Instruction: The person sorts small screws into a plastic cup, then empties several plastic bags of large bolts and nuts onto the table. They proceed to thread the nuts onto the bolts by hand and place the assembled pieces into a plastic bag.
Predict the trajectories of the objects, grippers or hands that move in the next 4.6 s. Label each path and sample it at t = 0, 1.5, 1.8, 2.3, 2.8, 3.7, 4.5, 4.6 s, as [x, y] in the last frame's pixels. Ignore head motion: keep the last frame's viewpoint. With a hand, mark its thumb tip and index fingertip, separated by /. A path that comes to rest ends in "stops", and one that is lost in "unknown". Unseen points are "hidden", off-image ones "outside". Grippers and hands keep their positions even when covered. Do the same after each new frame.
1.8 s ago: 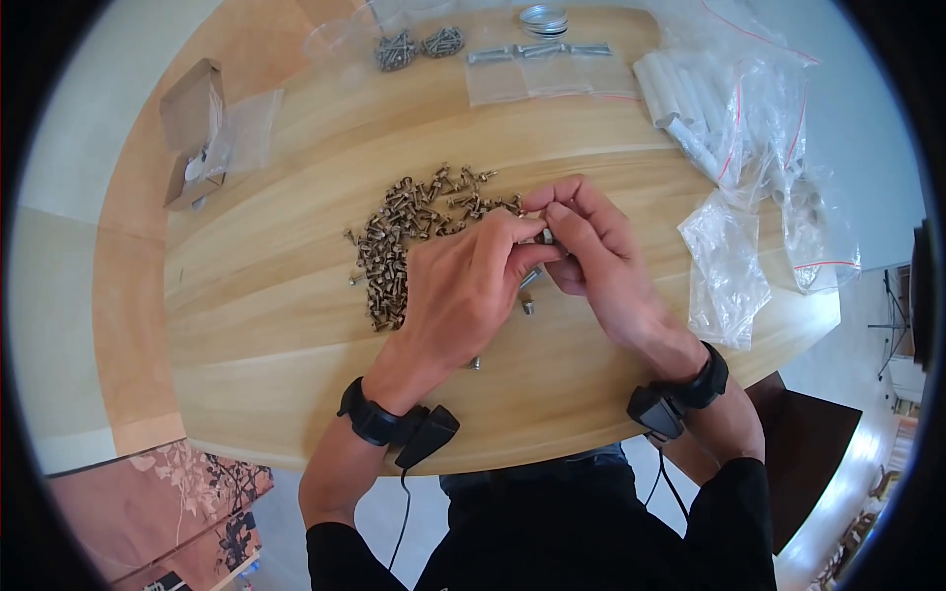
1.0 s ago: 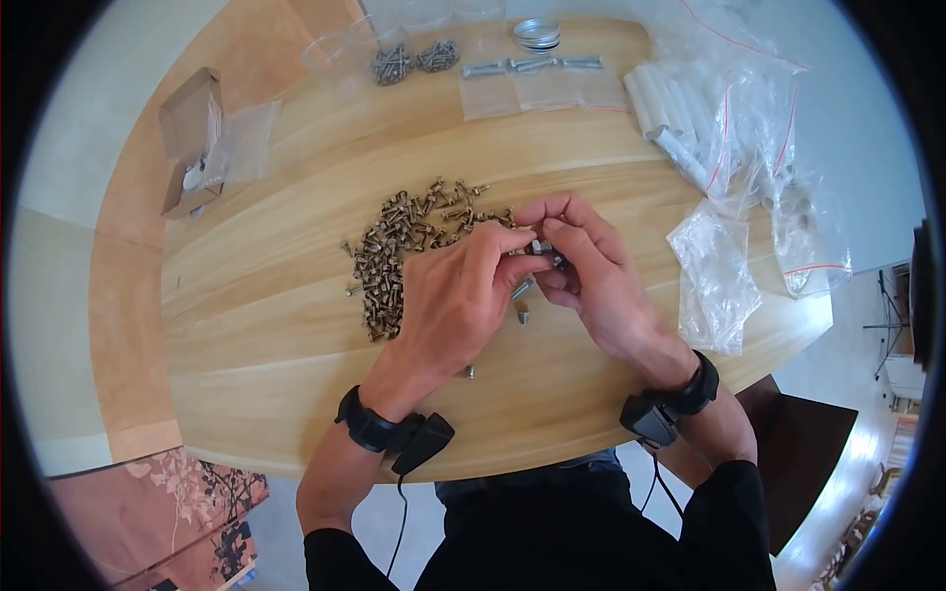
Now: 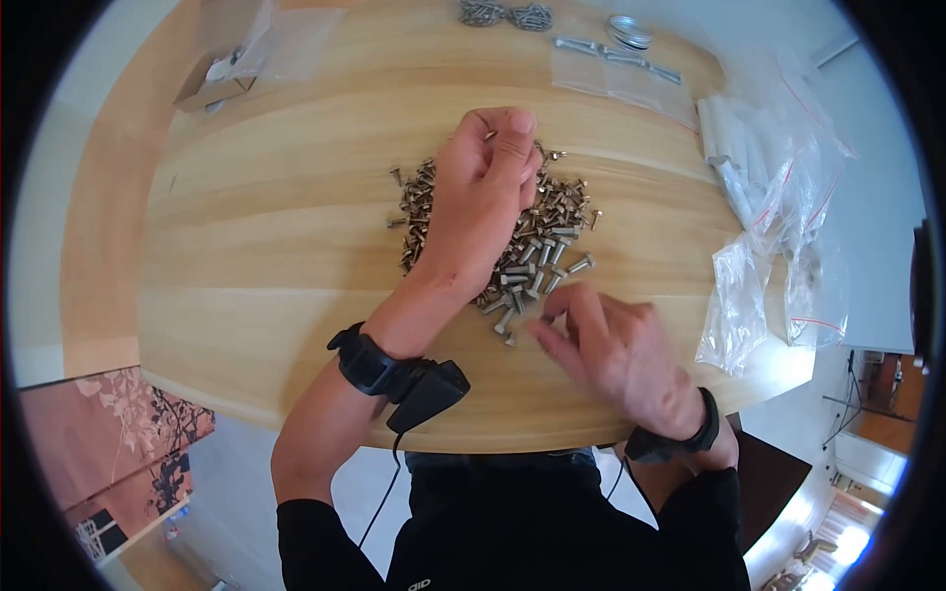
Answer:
handful of hex nuts: hidden [541, 126] [610, 134] [600, 160] [590, 185] hidden [613, 185] [616, 183]
handful of short bolts: hidden hidden [695, 196] [683, 202] [686, 192] [703, 209] [702, 215] [700, 217]
short bolt with hex nut: hidden hidden hidden hidden [609, 142] [640, 173] [656, 182] [656, 181]
left hand: [523, 105]/[535, 130] [511, 86]/[548, 89] [599, 110]/[620, 128] [622, 144]/[615, 158] [609, 131]/[612, 137] [636, 170]/[629, 175] [651, 190]/[645, 174] [656, 191]/[651, 173]
right hand: [531, 333]/[565, 319] [582, 266]/[561, 268] [723, 177]/[691, 155] [692, 186]/[663, 160] [711, 175]/[669, 154] [684, 172]/[664, 177] [673, 183]/[662, 181] [669, 185]/[661, 185]

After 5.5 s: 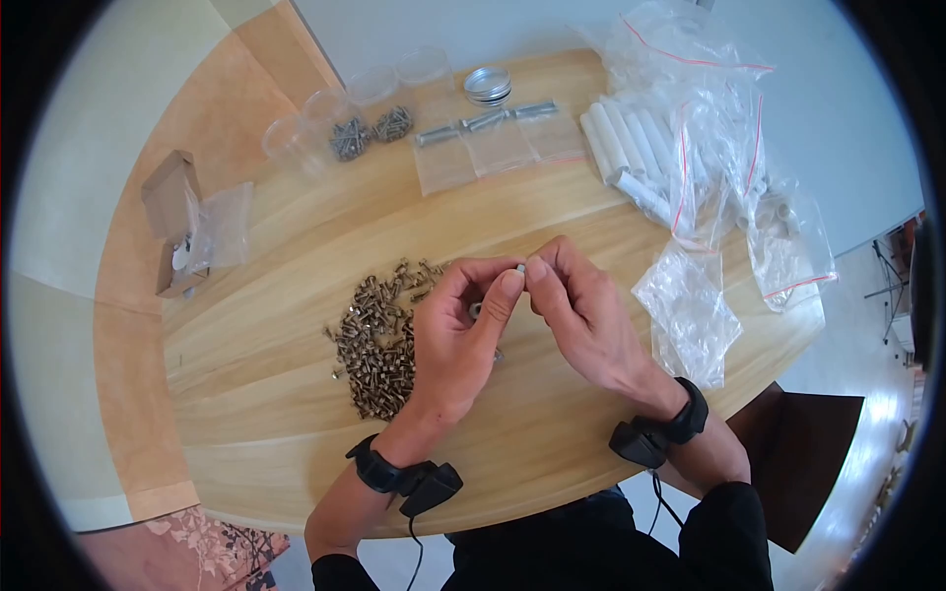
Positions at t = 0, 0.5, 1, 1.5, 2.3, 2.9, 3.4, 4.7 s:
short bolt with hex nut: [520, 269] [520, 275] [520, 280] [531, 297] [532, 297] [524, 290] [519, 288] [549, 283]
left hand: [517, 282]/[514, 267] [521, 287]/[511, 272] [522, 293]/[506, 269] [529, 308]/[525, 282] [531, 302]/[518, 281] [523, 299]/[510, 279] [521, 297]/[509, 278] [548, 290]/[539, 270]
right hand: [532, 266]/[536, 284] [535, 260]/[531, 298] [536, 260]/[526, 298] [542, 259]/[532, 298] [541, 274]/[536, 317] [550, 260]/[531, 307] [536, 277]/[529, 313] [640, 206]/[622, 201]

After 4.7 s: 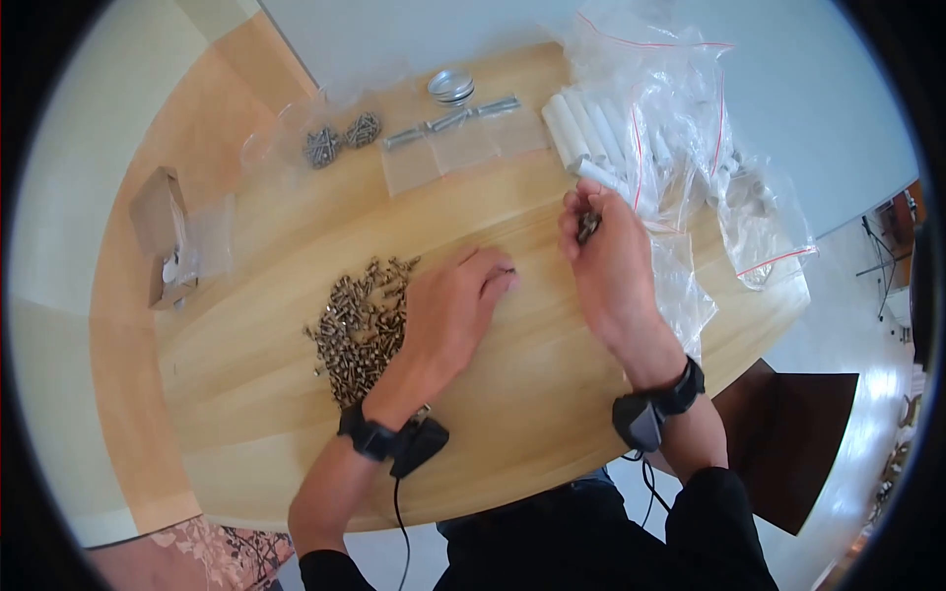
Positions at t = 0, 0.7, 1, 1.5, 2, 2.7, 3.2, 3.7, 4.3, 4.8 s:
handful of hex nuts: hidden [394, 271] [410, 270] [432, 256] [424, 281] [413, 295] hidden hidden hidden hidden
handful of short bolts: [588, 226] [560, 238] [546, 244] [520, 254] [523, 256] [528, 260] [527, 265] [524, 269] hidden hidden
left hand: [510, 278]/[501, 260] [393, 242]/[398, 225] [391, 232]/[417, 227] [417, 233]/[451, 233] [466, 261]/[459, 244] [474, 269]/[464, 244] [474, 276]/[466, 250] [479, 279]/[463, 259] [477, 279]/[472, 238] [479, 281]/[469, 244]
right hand: [596, 191]/[578, 187] [507, 225]/[493, 235] [483, 249]/[475, 244] [483, 247]/[476, 237] [482, 255]/[480, 246] [482, 256]/[482, 253] [482, 255]/[479, 264] [484, 255]/[483, 281] [486, 253]/[485, 273] [486, 253]/[486, 264]

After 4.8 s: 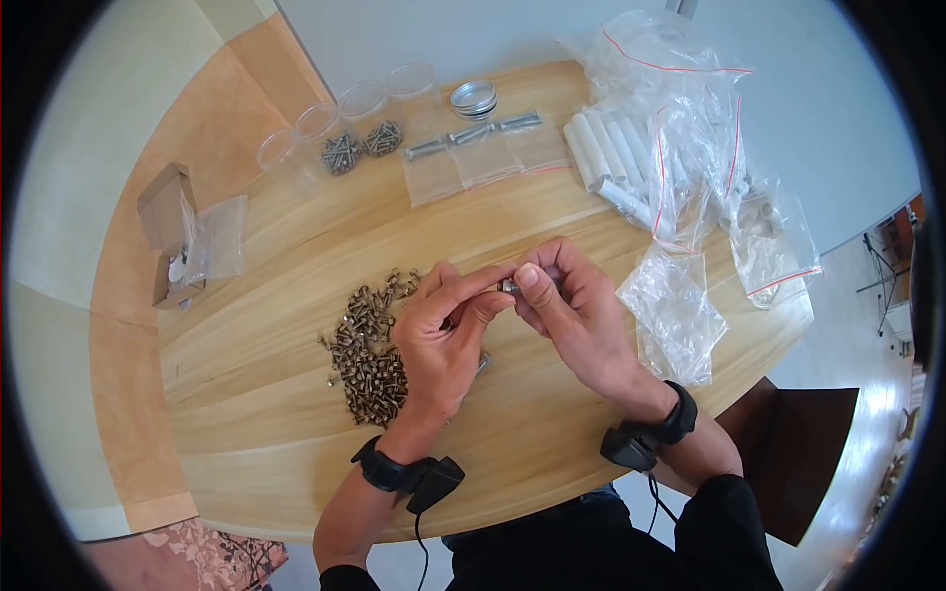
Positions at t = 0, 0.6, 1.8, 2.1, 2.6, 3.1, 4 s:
right hand: [519, 270]/[515, 281] [509, 287]/[507, 273] [524, 277]/[511, 295] [529, 277]/[514, 293] [525, 280]/[511, 305] [534, 272]/[519, 296] [539, 281]/[523, 299]

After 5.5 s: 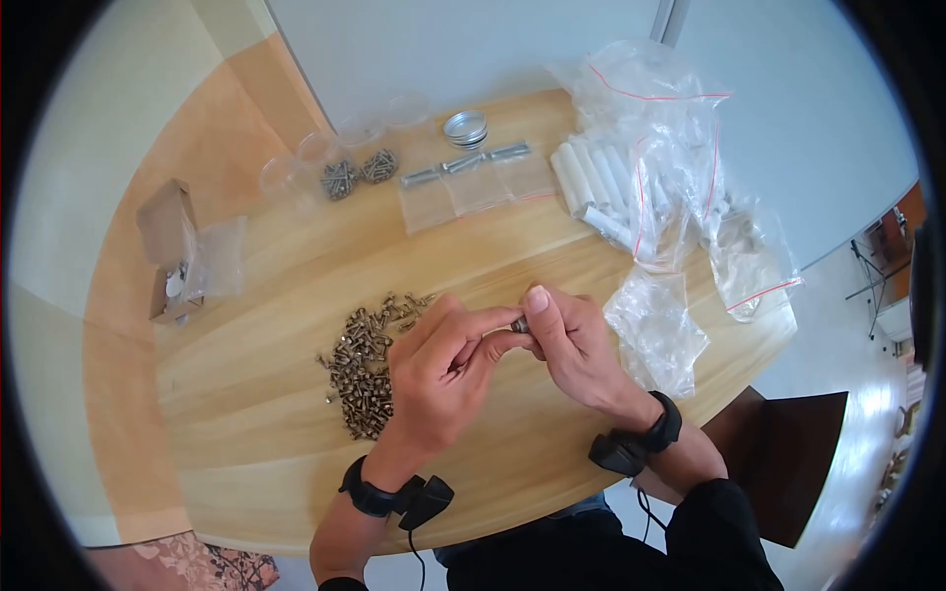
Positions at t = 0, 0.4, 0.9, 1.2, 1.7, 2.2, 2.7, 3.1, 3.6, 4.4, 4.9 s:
short bolt with hex nut: [520, 324] [515, 324] [521, 339] [517, 338] [508, 332] [513, 333] [519, 342] [518, 362] [531, 308] [540, 257] [531, 254]
left hand: [512, 332]/[514, 308] [505, 335]/[508, 307] [517, 352]/[515, 323] [513, 351]/[514, 322] [505, 346]/[504, 320] [511, 345]/[510, 318] [507, 352]/[508, 330] [503, 360]/[509, 343] [518, 315]/[515, 299] [413, 270]/[425, 264] [529, 269]/[512, 245]
right hand: [524, 295]/[521, 325] [527, 312]/[523, 340] [538, 310]/[528, 337] [526, 320]/[522, 343] [522, 326]/[518, 329] [523, 326]/[519, 331] [534, 327]/[521, 337] [525, 335]/[518, 363] [454, 487]/[482, 475] [483, 342]/[464, 340] [481, 344]/[462, 370]

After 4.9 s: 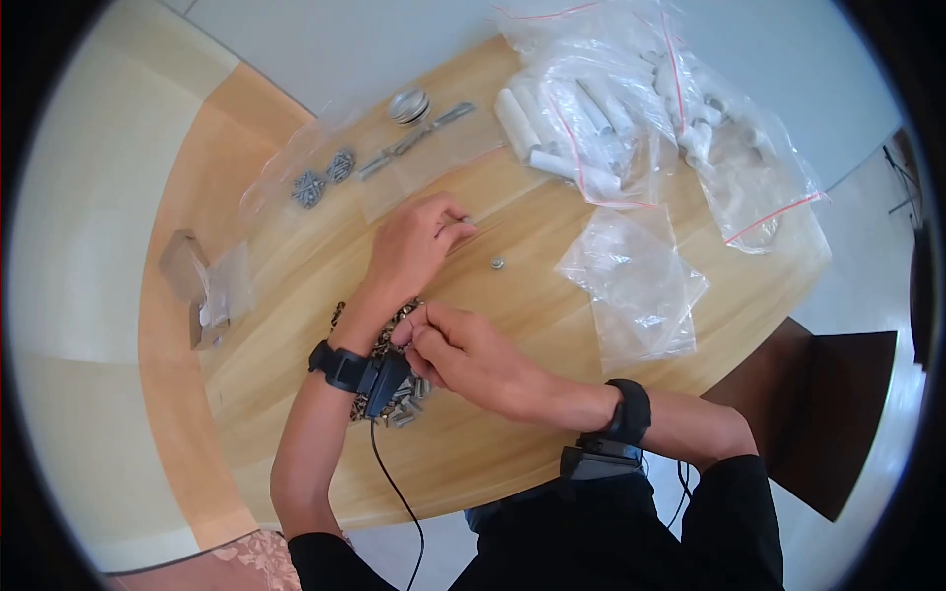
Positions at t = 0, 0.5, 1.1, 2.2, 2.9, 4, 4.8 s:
short bolt with hex nut: [467, 220] [491, 248] [485, 262] [475, 271] hidden hidden hidden
left hand: [479, 233]/[461, 212] [490, 247]/[487, 235] [487, 266]/[482, 248] [482, 287]/[465, 260] [350, 281]/[375, 266] [366, 288]/[371, 270] [371, 290]/[391, 294]
right hand: [407, 326]/[403, 352] [396, 453]/[406, 435] [582, 408]/[559, 407] [541, 400]/[525, 406] [402, 261]/[394, 269] [411, 284]/[409, 269] [398, 301]/[399, 283]

